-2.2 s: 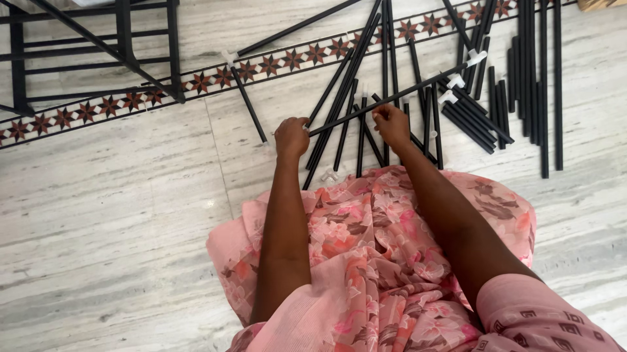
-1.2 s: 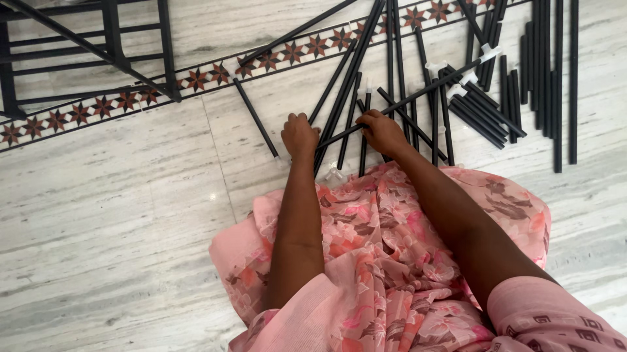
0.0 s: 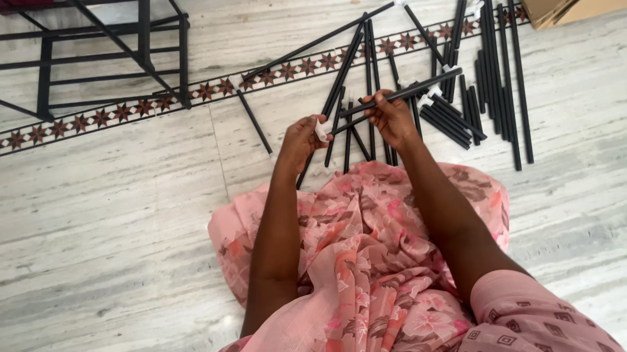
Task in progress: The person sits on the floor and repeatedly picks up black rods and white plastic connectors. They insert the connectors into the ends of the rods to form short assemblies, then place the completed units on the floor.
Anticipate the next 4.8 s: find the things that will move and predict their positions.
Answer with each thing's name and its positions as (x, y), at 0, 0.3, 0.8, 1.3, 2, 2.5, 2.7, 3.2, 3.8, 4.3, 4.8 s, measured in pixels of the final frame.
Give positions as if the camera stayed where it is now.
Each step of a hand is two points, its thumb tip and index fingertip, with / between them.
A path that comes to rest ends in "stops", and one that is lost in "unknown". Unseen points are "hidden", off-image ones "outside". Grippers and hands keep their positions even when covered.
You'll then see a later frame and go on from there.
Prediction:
rectangular frame of black rods and white connectors: (377, 111) (377, 111) (377, 111) (377, 111) (342, 106) (339, 104) (342, 103) (344, 102) (335, 95) (339, 100) (350, 113)
black rod: (400, 93) (387, 90) (361, 101) (336, 113) (288, 91) (271, 94) (268, 93) (265, 85) (265, 83) (266, 87) (285, 134)
black rod: (334, 127) (334, 127) (334, 127) (334, 127) (334, 127) (334, 127) (334, 127) (334, 127) (334, 127) (330, 132) (351, 141)
white plastic connector: (322, 130) (311, 134) (304, 155) hidden hidden hidden hidden hidden hidden hidden hidden
left hand: (316, 121)/(324, 123) (308, 131)/(312, 126) (304, 158)/(304, 149) (251, 134)/(245, 141) (255, 126)/(262, 126) (254, 124)/(262, 125) (256, 124)/(265, 125) (255, 122)/(263, 121) (248, 115)/(256, 113) (253, 119)/(255, 117) (277, 150)/(278, 152)
right hand: (377, 96)/(374, 100) (364, 93)/(361, 97) (338, 116)/(338, 118) (311, 124)/(310, 124) (270, 114)/(271, 109) (258, 115)/(262, 112) (257, 115)/(262, 113) (268, 117)/(269, 112) (316, 151)/(314, 146) (324, 149)/(324, 146) (355, 138)/(351, 149)

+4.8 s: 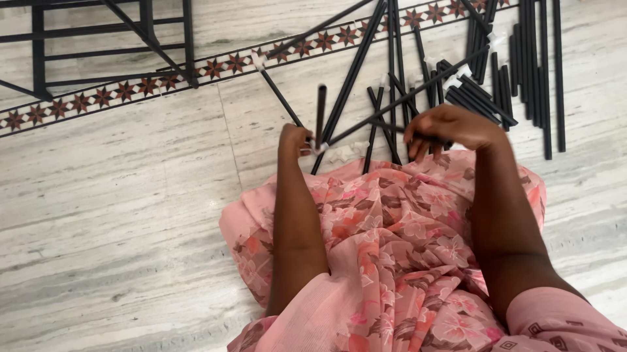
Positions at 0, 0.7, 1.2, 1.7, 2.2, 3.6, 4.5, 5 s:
rectangular frame of black rods and white connectors: (404, 98) (422, 94) (421, 83) (421, 81) (420, 83) (422, 89) (383, 97) (391, 91)
black rod: (320, 115) (340, 147) (339, 156) (336, 157) (338, 157) (329, 157) (256, 93) (272, 77)
black rod: (402, 129) (318, 35) (255, 9) (241, 2) outside (232, 2) outside outside
left hand: (311, 132)/(311, 135) (284, 107)/(277, 108) (276, 74)/(250, 63) (266, 64)/(250, 49) (264, 60)/(249, 47) (263, 62)/(240, 48) (197, 64)/(201, 62) (356, 66)/(345, 47)
right hand: (415, 127)/(405, 138) (319, 20)/(319, 34) (249, 11)/(258, 12) (234, 4)/(246, 5) outside (369, 128)/(358, 110) (343, 113)/(339, 108) (423, 99)/(423, 94)

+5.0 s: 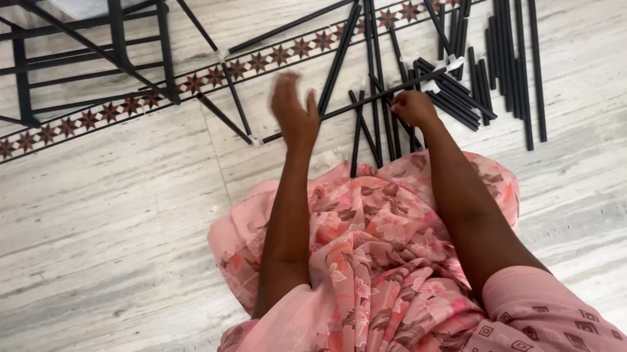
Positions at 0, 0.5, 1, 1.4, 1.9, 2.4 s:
rectangular frame of black rods and white connectors: (358, 104) (356, 105) (329, 90) (309, 114) (304, 125) (284, 143)
black rod: (224, 118) (219, 127) (172, 105) (156, 145) (151, 152) (128, 140)
black rod: (198, 24) (185, 14) (158, 17) (122, 30) (119, 28) (138, 23)
black rod: (411, 132) (393, 97) (396, 93) (462, 49) (459, 31) (438, 48)
left hand: (307, 94)/(293, 78) (333, 124)/(328, 112) (303, 108)/(300, 104) (278, 130)/(278, 129) (312, 125)/(312, 118) (309, 125)/(310, 122)
right hand: (390, 108)/(391, 103) (398, 113)/(402, 104) (403, 114)/(403, 109) (452, 59)/(455, 51) (447, 41)/(452, 35) (426, 63)/(429, 57)

